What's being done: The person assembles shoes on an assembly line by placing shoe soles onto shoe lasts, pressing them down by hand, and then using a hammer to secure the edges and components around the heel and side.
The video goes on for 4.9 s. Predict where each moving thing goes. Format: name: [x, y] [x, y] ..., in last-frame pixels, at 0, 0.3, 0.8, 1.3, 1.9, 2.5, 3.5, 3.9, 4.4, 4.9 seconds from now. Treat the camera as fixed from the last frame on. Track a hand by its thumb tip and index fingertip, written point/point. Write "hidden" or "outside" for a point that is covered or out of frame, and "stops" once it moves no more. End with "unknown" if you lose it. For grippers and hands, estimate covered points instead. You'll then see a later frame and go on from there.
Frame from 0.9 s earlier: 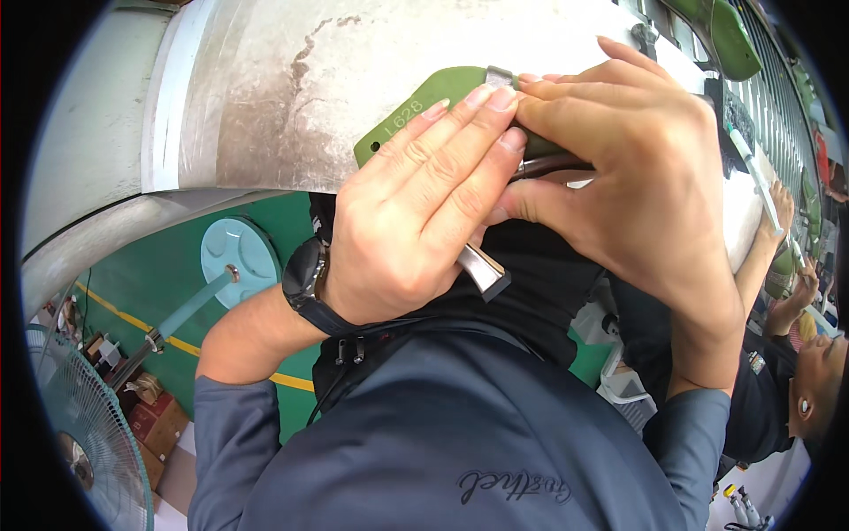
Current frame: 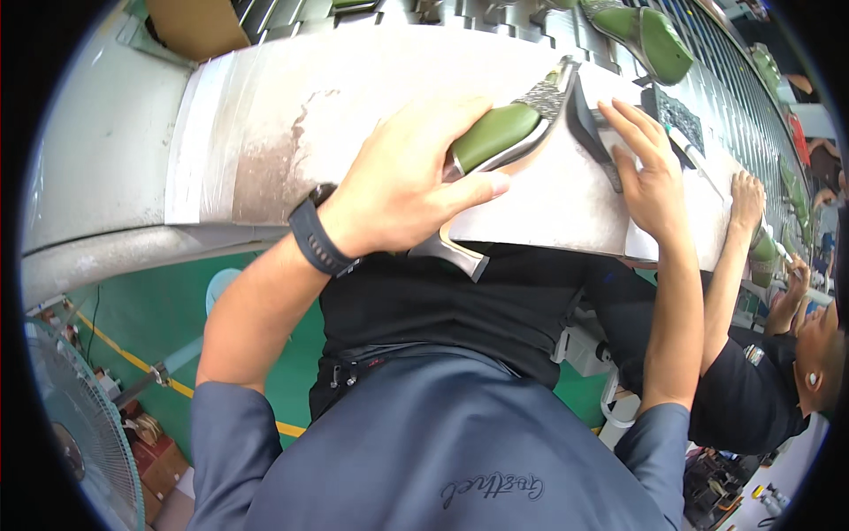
silver heeled sandal on green last: [480, 149] [483, 149] [496, 145] [502, 146] [492, 152] [486, 158] [483, 152] [506, 163] [497, 57] [555, 106]
black cobbler's hammer: [593, 135] [593, 135] [687, 130] [639, 62] [622, 105] [558, 247] [556, 225] [647, 145] [613, 96] hidden
left hand: [498, 182]/[492, 101] [496, 177]/[496, 82] [515, 173]/[544, 68] [512, 181]/[542, 65] [506, 188]/[543, 70] [514, 176]/[542, 66] [489, 146]/[488, 95] [522, 181]/[533, 78] [545, 112]/outside [616, 166]/[662, 2]
right hand: [621, 144]/[610, 101] [590, 168]/[567, 117] [670, 134]/[639, 96] [602, 62]/[587, 52] [603, 156]/[588, 120] [513, 239]/[528, 195] [508, 248]/[505, 198] [605, 156]/[608, 129] [591, 75]/[580, 71] [787, 372]/[787, 211]

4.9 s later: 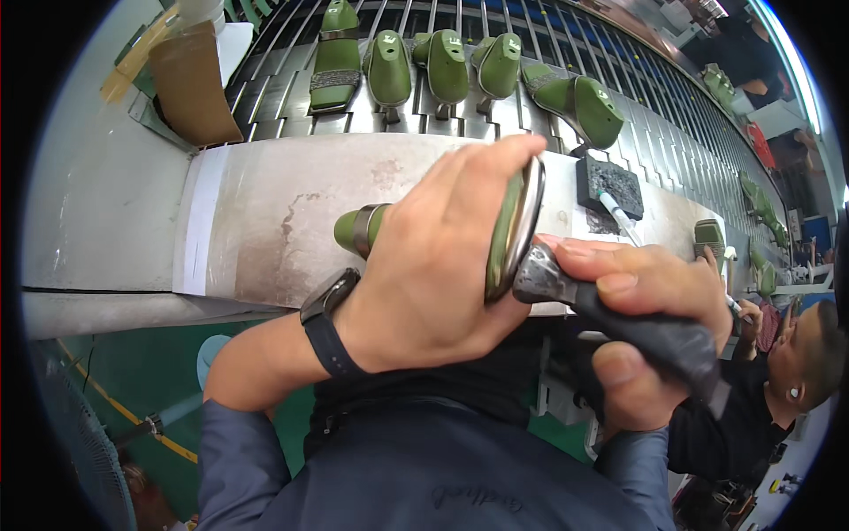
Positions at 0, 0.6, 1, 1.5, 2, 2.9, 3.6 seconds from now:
silver heeled sandal on green last: [458, 232] [389, 302] [379, 266] [383, 265] [382, 265] [381, 266] [398, 276]
black cobbler's hammer: [630, 323] [526, 360] [482, 353] [468, 345] [460, 353] [477, 339] [449, 220]
left hand: [516, 261]/[537, 127] [467, 375]/[401, 355] [423, 337]/[393, 315] [412, 325]/[401, 325] [413, 328]/[405, 319] [413, 325]/[406, 317] [428, 352]/[420, 340]
right hand: [624, 400]/[638, 278] [508, 365]/[496, 324] [467, 347]/[462, 325] [462, 357]/[457, 320] [446, 374]/[450, 334] [458, 353]/[459, 315] [432, 230]/[433, 209]

